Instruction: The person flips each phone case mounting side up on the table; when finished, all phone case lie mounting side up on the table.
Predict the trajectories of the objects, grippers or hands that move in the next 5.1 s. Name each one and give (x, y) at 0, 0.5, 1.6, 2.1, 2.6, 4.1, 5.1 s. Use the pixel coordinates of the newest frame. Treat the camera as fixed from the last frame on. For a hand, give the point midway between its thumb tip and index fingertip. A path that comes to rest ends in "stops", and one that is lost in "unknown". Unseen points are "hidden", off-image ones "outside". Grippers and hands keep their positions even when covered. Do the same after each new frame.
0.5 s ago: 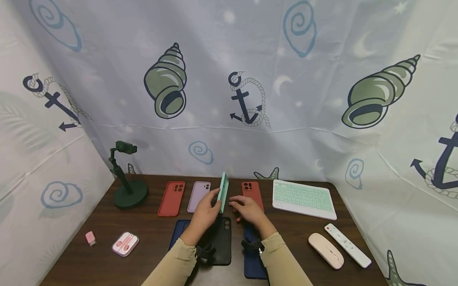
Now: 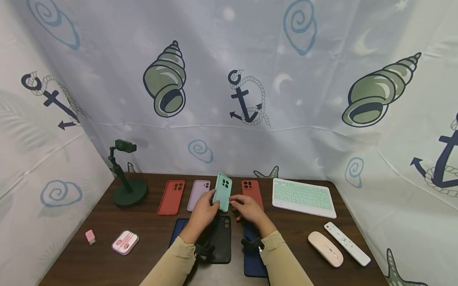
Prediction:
left hand: (212, 195) (213, 203) (232, 192) (242, 194) (243, 199) (247, 198) (242, 194)
right hand: (224, 201) (225, 201) (246, 189) (258, 191) (255, 194) (253, 190) (247, 197)

